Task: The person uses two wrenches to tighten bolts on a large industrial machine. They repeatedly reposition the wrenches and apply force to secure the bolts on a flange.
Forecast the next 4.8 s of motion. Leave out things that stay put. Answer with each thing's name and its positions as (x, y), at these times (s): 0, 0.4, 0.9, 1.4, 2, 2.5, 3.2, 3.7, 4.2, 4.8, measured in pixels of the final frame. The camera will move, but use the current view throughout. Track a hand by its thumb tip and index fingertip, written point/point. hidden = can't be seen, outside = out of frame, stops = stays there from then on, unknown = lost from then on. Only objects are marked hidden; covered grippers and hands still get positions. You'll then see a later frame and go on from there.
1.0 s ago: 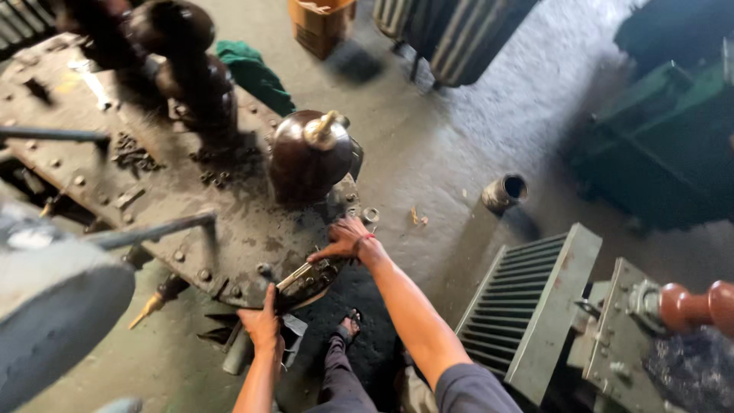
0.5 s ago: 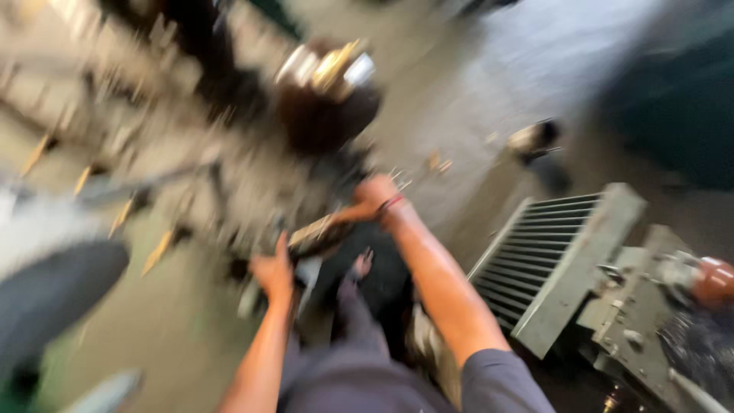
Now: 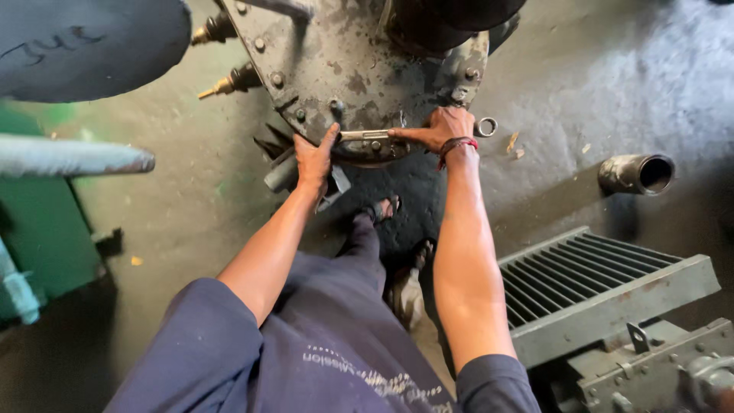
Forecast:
long steel ring wrench: (407, 133) (423, 110) (396, 163) (397, 136) (399, 142) (403, 144) (397, 146) (397, 126) (398, 137) (394, 154)
left hand: (336, 126)/(311, 121) (348, 98)/(319, 91) (341, 112)/(325, 116) (333, 126)/(324, 141) (344, 118)/(327, 122) (342, 120)/(320, 124) (334, 131)/(312, 129) (330, 113)/(320, 111) (342, 107)/(328, 103) (348, 103)/(336, 105)
right hand: (394, 136)/(440, 142) (401, 113)/(440, 128) (388, 157)/(414, 177) (387, 135)/(419, 144) (387, 142)/(421, 155) (395, 141)/(424, 149) (389, 152)/(426, 155) (385, 128)/(421, 136) (401, 153)/(427, 143) (385, 156)/(413, 168)

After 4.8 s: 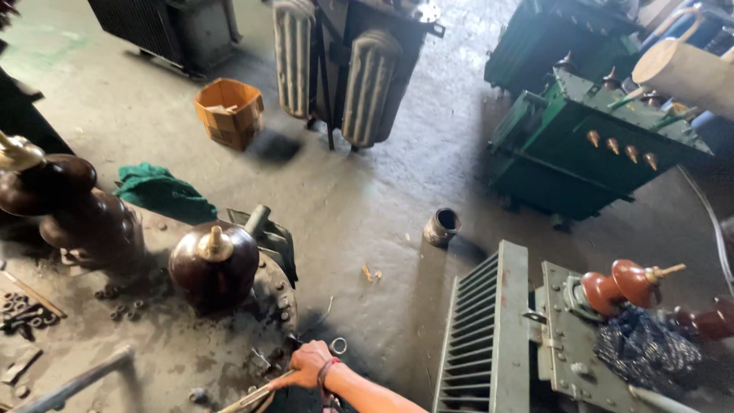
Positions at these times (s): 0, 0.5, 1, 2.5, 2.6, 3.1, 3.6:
long steel ring wrench: (279, 382) (279, 386) (269, 381) (289, 359) (314, 351) (320, 330) (315, 357)
short open-ended steel wrench: hidden hidden hidden outside outside (303, 407) outside
right hand: (272, 392)/(304, 375) (275, 401)/(305, 378) (262, 396)/(298, 376) (280, 366)/(306, 355) (293, 361)/(319, 350) (310, 345)/(334, 330) (295, 369)/(326, 361)

